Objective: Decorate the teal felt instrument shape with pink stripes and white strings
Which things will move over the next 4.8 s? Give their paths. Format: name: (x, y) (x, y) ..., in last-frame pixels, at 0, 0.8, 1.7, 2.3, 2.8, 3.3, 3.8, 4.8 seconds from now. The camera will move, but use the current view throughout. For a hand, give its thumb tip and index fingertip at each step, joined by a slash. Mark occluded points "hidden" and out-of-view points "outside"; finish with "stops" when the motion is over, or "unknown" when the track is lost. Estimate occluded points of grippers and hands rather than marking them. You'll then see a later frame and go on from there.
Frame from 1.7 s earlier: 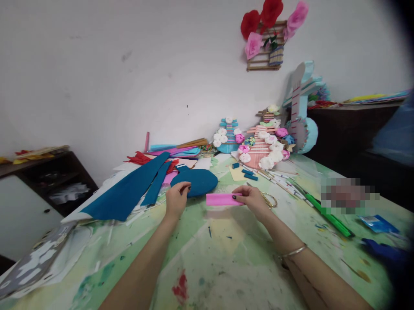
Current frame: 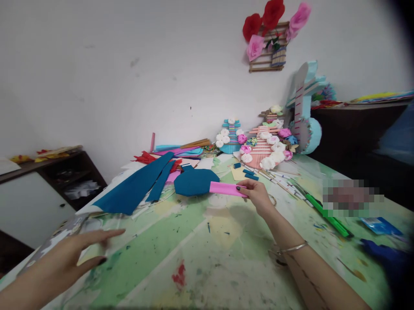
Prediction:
pink crepe paper piece: (228, 189) (221, 198) (222, 200) (222, 200) (222, 204) (222, 200) (223, 195) (230, 193)
left hand: (110, 249)/(123, 227) (212, 202)/(209, 198) (208, 206)/(210, 201) (208, 203)/(207, 210) (211, 209)/(211, 220) (206, 201)/(207, 211) (205, 197)/(204, 205) (204, 198)/(202, 199)
right hand: (237, 188)/(238, 186) (230, 193)/(230, 191) (231, 196)/(228, 195) (229, 199)/(228, 196) (228, 196)/(227, 190) (232, 198)/(231, 184) (236, 186)/(235, 189) (238, 186)/(239, 185)

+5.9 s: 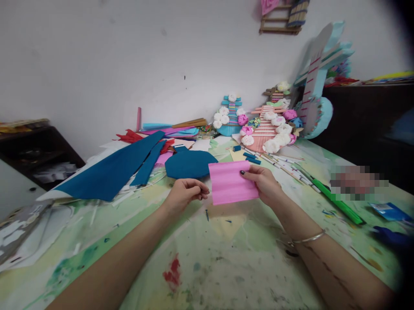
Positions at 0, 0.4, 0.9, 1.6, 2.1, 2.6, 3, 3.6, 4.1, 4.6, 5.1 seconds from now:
pink crepe paper piece: (233, 183) (233, 183) (233, 183) (240, 174) (242, 173) (243, 174) (222, 200) (218, 195) (209, 196) (214, 198) (219, 199)
left hand: (203, 191)/(207, 191) (201, 191)/(206, 191) (207, 193)/(209, 192) (211, 191)/(208, 193) (200, 199)/(200, 203) (211, 229)/(229, 210) (216, 208)/(225, 179) (213, 201)/(221, 193) (199, 190)/(208, 187) (199, 188)/(203, 186) (212, 206)/(216, 202)
right hand: (240, 174)/(239, 169) (239, 175)/(238, 170) (240, 175)/(239, 170) (254, 170)/(254, 151) (253, 174)/(253, 163) (255, 171)/(250, 157) (223, 194)/(217, 194) (225, 191)/(217, 179) (227, 199)/(220, 203) (225, 210)/(221, 215) (228, 209)/(211, 199)

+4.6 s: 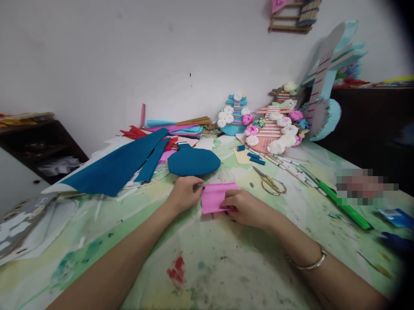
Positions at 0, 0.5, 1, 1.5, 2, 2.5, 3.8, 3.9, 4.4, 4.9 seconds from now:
pink crepe paper piece: (219, 197) (223, 199) (223, 188) (224, 196) (224, 197) (225, 197) (228, 195) stops
left hand: (204, 186)/(207, 185) (217, 205)/(221, 201) (212, 193)/(212, 197) (207, 202)/(213, 205) (211, 204)/(215, 203) (214, 203)/(217, 204) (225, 213)/(228, 211) (226, 212)/(229, 210) (227, 209)/(232, 210) (223, 206)/(228, 210)
right hand: (229, 209)/(226, 215) (233, 209)/(216, 198) (239, 192)/(224, 182) (243, 206)/(237, 209) (243, 205)/(238, 207) (242, 207)/(239, 207) (245, 208)/(239, 212) (243, 208)/(236, 210) (240, 208)/(235, 209) (240, 207)/(234, 210)

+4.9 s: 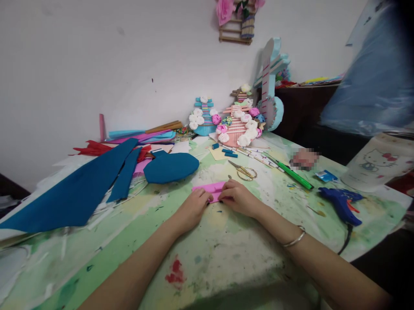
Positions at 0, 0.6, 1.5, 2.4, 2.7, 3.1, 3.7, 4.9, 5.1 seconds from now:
left hand: (208, 201)/(213, 204) (205, 200)/(203, 204) (200, 202)/(205, 208) (202, 203)/(202, 207) (198, 202)/(201, 205) (195, 201)/(198, 203) (196, 203)/(200, 207) (194, 202)/(196, 201) (191, 202)/(198, 203)
right hand: (222, 198)/(218, 202) (231, 197)/(225, 199) (231, 198)/(224, 201) (223, 198)/(222, 200) (225, 195)/(224, 198) (226, 194)/(228, 197) (228, 197)/(219, 200) (228, 193)/(223, 195) (229, 195)/(223, 197)

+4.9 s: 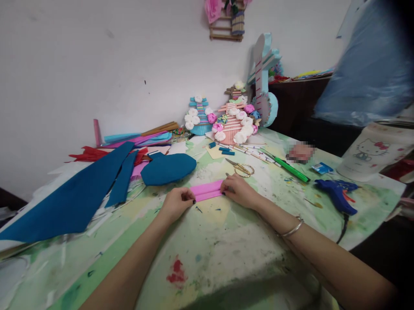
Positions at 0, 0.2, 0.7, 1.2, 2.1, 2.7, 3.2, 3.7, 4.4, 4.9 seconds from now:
left hand: (193, 202)/(195, 201) (190, 201)/(197, 202) (196, 199)/(197, 204) (192, 199)/(192, 200) (197, 197)/(199, 200) (191, 197)/(196, 196) (193, 196)/(196, 181) (192, 195)/(198, 186) (198, 196)/(201, 201) (195, 199)/(198, 201)

